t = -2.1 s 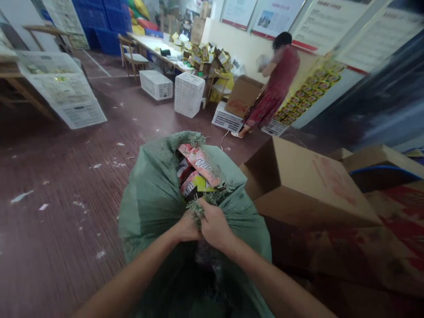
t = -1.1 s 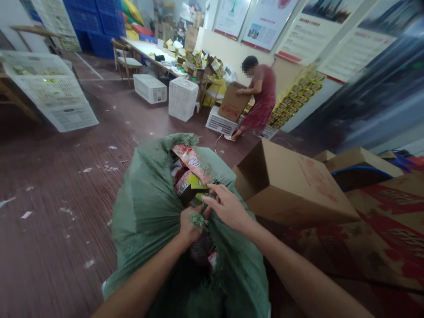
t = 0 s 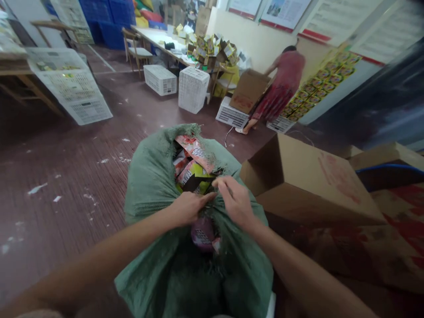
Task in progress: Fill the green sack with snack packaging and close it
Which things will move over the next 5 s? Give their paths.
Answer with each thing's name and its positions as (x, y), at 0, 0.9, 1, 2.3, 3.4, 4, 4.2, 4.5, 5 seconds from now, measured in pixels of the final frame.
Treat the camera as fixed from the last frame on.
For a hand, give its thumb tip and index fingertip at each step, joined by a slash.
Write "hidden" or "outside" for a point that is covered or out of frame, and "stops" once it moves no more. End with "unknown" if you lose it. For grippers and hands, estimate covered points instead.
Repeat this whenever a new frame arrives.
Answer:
green woven sack: (197, 221) (208, 216) (207, 216) (210, 223) (203, 214) (216, 208) (221, 206) (213, 205) (217, 204)
left hand: (200, 210)/(211, 203) (205, 199)/(204, 206) (207, 200)/(204, 208) (205, 206)/(202, 215) (197, 204)/(194, 214) (213, 191)/(213, 200) (213, 193)/(210, 209) (211, 203)/(208, 217) (200, 218)/(199, 234)
right hand: (212, 186)/(207, 194) (211, 199)/(213, 199) (214, 198)/(216, 202) (217, 195)/(221, 203) (201, 191)/(210, 197) (214, 178)/(216, 189) (214, 183)/(220, 193) (209, 193)/(219, 193) (205, 180)/(215, 185)

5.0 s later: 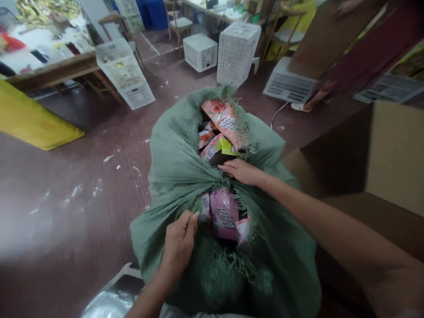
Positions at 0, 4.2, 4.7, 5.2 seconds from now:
green woven sack: (224, 201) (198, 200) (202, 199) (209, 204)
left hand: (196, 213)/(194, 231) (215, 201)/(224, 195) (222, 174)/(217, 193) (222, 179)/(227, 176)
right hand: (214, 168)/(229, 176) (192, 170)/(196, 179) unknown

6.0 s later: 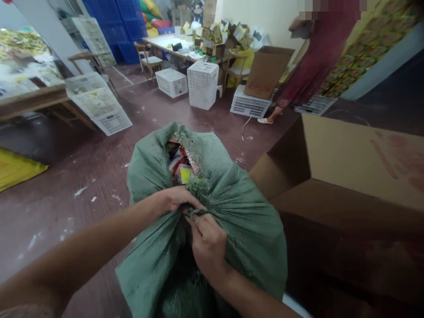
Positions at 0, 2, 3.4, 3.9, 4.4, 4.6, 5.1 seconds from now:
green woven sack: (204, 221) (195, 222) (195, 216) (192, 224) (191, 230) stops
right hand: (195, 216)/(188, 223) (205, 191)/(206, 194) (194, 178)/(204, 185) unknown

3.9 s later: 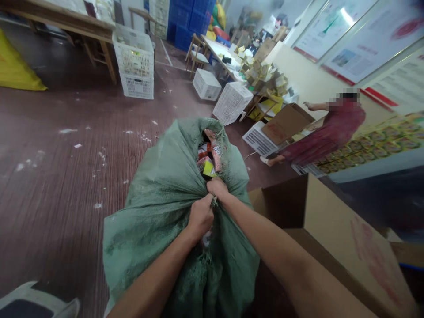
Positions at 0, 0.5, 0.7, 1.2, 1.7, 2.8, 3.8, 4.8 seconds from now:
green woven sack: (187, 219) (180, 223) (180, 223) (180, 223) (178, 223) (200, 219) (195, 220) (203, 221)
left hand: (209, 205)/(214, 207) (200, 211)/(201, 217) (199, 210)/(198, 218) (201, 207)/(203, 215) (196, 211)/(201, 216) (207, 189)/(206, 177) (206, 193)/(209, 195) (209, 195)/(205, 192)

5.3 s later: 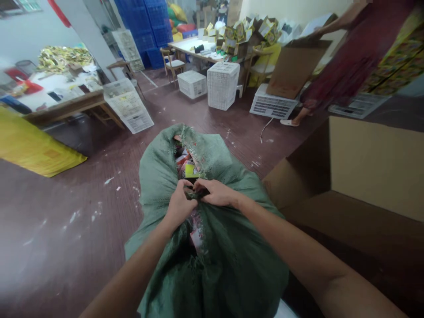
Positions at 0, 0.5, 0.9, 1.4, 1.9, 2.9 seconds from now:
green woven sack: (205, 223) (206, 222) (206, 221) (208, 220) (206, 214) (205, 221)
left hand: (194, 202)/(191, 187) (190, 198)/(190, 188) (189, 197)/(190, 188) (190, 196)/(193, 192) (192, 197)/(196, 195) (201, 208)/(199, 216)
right hand: (203, 200)/(192, 193) (200, 198)/(190, 192) (198, 198)/(192, 195) (198, 197)/(195, 197) (195, 181)/(194, 192) (195, 185)/(198, 190)

